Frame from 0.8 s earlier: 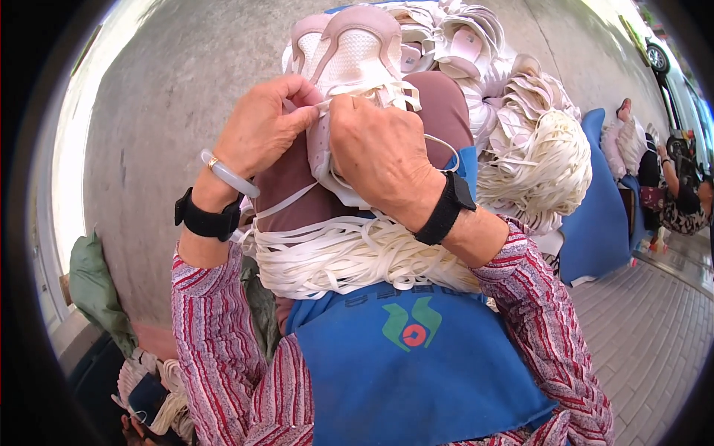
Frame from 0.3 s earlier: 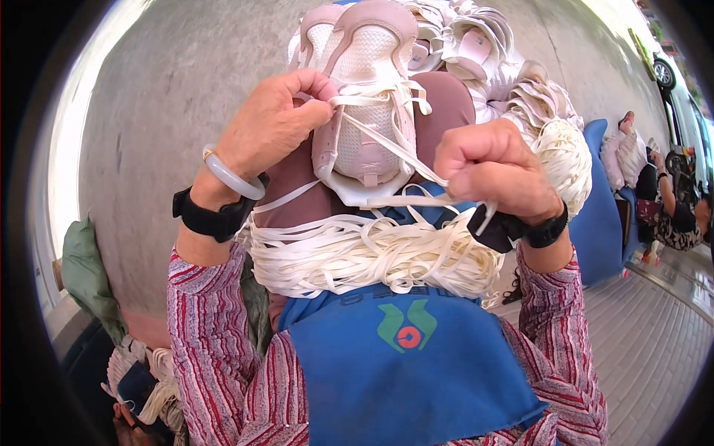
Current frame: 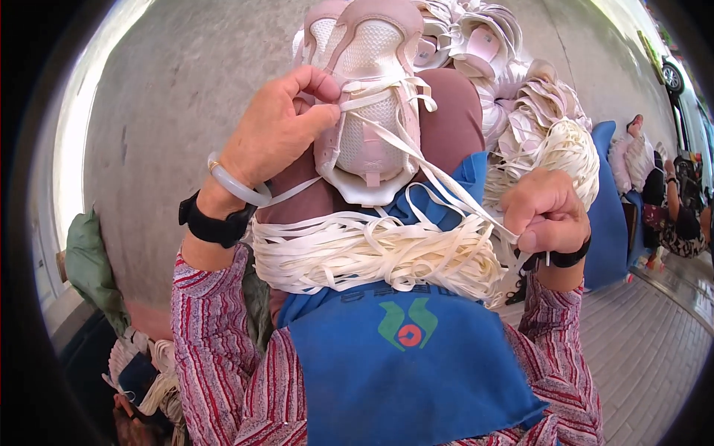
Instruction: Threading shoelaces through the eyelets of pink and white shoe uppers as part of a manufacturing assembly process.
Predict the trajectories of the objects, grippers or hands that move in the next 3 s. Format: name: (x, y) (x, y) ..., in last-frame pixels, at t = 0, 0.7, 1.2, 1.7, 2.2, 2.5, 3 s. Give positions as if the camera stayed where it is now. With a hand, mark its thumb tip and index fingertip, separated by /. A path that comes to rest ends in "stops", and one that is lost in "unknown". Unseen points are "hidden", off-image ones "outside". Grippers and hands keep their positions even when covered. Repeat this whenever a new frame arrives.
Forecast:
pink and white shoe upper: (368, 96) (372, 94) (372, 94) (367, 88) (367, 88) (365, 88) (350, 85)
white flat shoelace: (385, 132) (380, 97) (386, 111) (366, 105) (369, 104) (362, 107) (361, 100)
left hand: (335, 107)/(340, 105) (354, 145)/(368, 156) (374, 138)/(390, 150) (353, 141)/(349, 103) (342, 145)/(358, 104) (324, 135)/(335, 111) (355, 158)/(346, 148)
right hand: (524, 245)/(521, 241) (413, 170)/(426, 160) (359, 308)/(376, 295) (398, 110)/(403, 95) (392, 118)/(396, 104) (391, 124)/(403, 100) (379, 110)/(387, 91)

